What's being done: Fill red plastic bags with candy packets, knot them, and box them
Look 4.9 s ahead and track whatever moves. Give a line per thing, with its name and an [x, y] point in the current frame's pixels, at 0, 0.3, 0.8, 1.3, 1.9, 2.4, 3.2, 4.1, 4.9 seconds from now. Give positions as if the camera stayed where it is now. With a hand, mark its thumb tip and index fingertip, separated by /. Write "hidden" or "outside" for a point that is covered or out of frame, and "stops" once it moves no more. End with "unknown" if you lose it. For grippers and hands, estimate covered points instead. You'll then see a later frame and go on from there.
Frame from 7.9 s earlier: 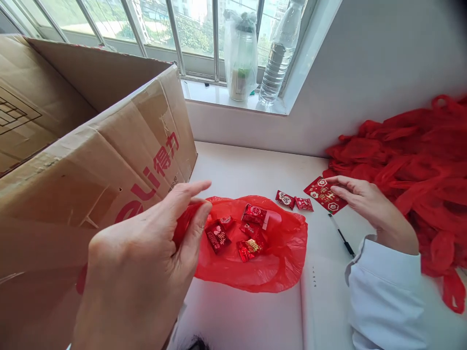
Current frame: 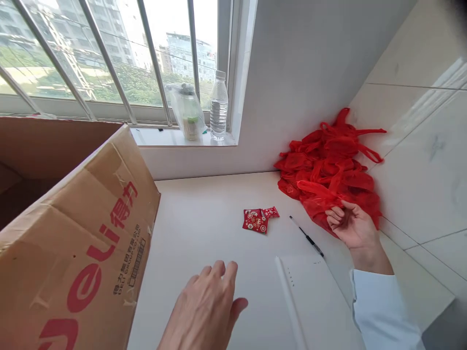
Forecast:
red plastic bag of candy: [321, 202] [235, 225] [199, 253] [211, 240] [221, 238] [226, 237] [223, 241] [229, 248] [225, 245]
left hand: [226, 294]/[237, 280] [198, 229]/[197, 225] [213, 268]/[211, 249] [188, 222]/[185, 227] [210, 227]/[216, 231] [188, 220]/[193, 248] [210, 244]/[214, 247] [199, 281]/[199, 262] [186, 274]/[190, 276]
right hand: [339, 200]/[342, 211] [256, 229]/[248, 227] [223, 256]/[213, 248] [249, 230]/[250, 233] [236, 226]/[238, 230] [263, 217]/[262, 217] [232, 236]/[242, 242] [250, 258]/[238, 245] [228, 231]/[228, 238]

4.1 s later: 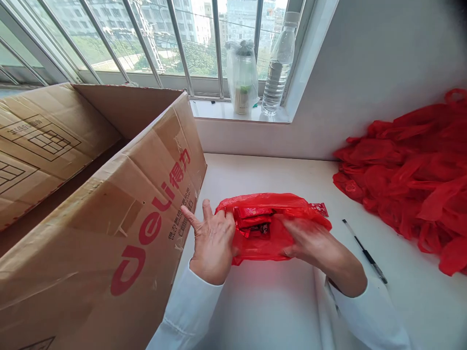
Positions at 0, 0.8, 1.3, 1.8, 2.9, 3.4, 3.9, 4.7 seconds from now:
red plastic bag of candy: [264, 227] [261, 222] [279, 218] [274, 215] [267, 217] [257, 214] [258, 216] [272, 222]
red and black candy packet: hidden hidden hidden hidden [331, 193] [320, 234] stops
left hand: [232, 245]/[234, 229] [222, 236]/[225, 239] [241, 238]/[248, 235] [243, 229]/[246, 227] [244, 217]/[251, 218] [270, 221]/[271, 210] [273, 218]/[270, 208] [275, 221]/[272, 219]
right hand: [284, 242]/[273, 226] [265, 209]/[264, 216] [278, 201]/[273, 203] [272, 210]/[269, 200] [334, 196]/[329, 206] unknown

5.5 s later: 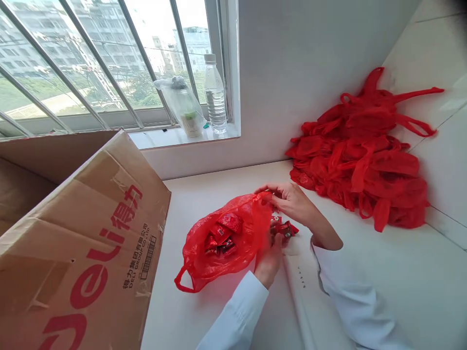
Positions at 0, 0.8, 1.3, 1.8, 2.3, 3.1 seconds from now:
red plastic bag of candy: [226, 239] [220, 254] [228, 273] [222, 302] [221, 291] [223, 304]
left hand: [285, 229]/[287, 222] [174, 292]/[169, 321] [252, 286]/[206, 209] [223, 259]/[235, 280] [211, 234]/[229, 243] [197, 267]/[218, 270]
right hand: [263, 194]/[253, 193] [266, 232]/[254, 245] [272, 205]/[274, 199] [238, 242]/[221, 239] [244, 243]/[241, 247] [227, 247]/[219, 250]

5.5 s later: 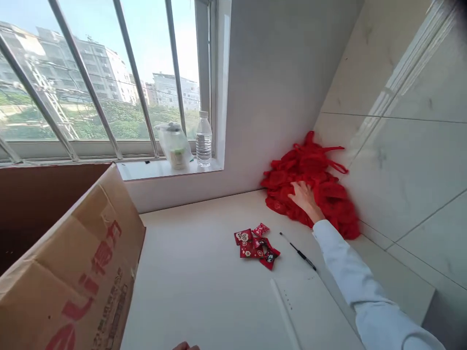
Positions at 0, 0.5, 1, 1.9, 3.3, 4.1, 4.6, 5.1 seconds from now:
red plastic bag of candy: hidden [335, 215] [253, 231] [211, 299] [219, 277] [230, 283] [233, 287] [230, 304]
right hand: [282, 190]/[284, 184] [336, 214]/[342, 210] [269, 225]/[264, 217] [236, 269]/[237, 277] [244, 255]/[245, 256] [260, 253]/[251, 236] [266, 262]/[255, 258] [253, 342]/outside

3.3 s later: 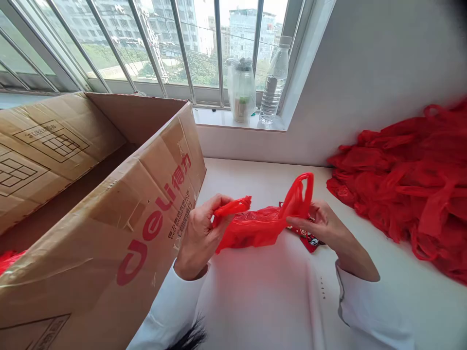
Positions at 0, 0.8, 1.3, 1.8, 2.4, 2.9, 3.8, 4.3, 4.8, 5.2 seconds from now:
red plastic bag of candy: [257, 225] [267, 235] [270, 240] [264, 251] [251, 251] [254, 251] [247, 244] [262, 246] stops
right hand: [287, 218]/[288, 219] [310, 224]/[305, 204] [317, 237]/[306, 228] [284, 298]/[266, 297] [286, 264]/[286, 255] [294, 255]/[295, 260] [259, 250]/[259, 241] [322, 216]/[324, 221] [326, 215]/[322, 216] [330, 215]/[333, 215]

